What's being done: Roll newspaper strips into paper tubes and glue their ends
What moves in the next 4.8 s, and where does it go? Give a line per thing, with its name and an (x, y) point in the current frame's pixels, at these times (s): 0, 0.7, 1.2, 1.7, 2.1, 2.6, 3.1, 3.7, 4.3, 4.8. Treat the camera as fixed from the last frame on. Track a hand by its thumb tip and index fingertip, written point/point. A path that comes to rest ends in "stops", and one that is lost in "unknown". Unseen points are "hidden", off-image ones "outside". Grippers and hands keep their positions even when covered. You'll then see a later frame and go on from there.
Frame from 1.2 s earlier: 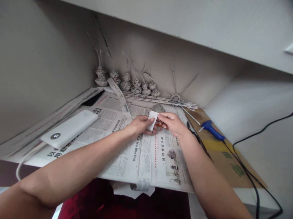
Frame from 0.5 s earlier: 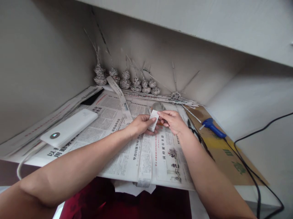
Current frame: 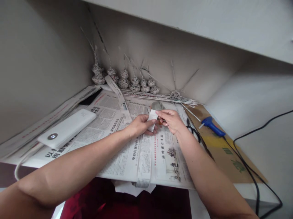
left hand: (158, 120)/(159, 123) (160, 123)/(158, 126) (158, 120)/(157, 124) (158, 122)/(158, 124) (157, 126)/(158, 124) (157, 128)/(158, 126) (160, 125)/(158, 126) (159, 122)/(159, 127) (160, 124)/(160, 129) (163, 128)/(162, 131)
right hand: (156, 112)/(156, 115) (153, 111)/(161, 118) (153, 116)/(154, 120) (154, 115)/(156, 120) (154, 114)/(155, 117) (153, 114)/(155, 117) (151, 114)/(157, 119) (151, 116)/(151, 117) (150, 116)/(156, 119) (152, 117)/(155, 120)

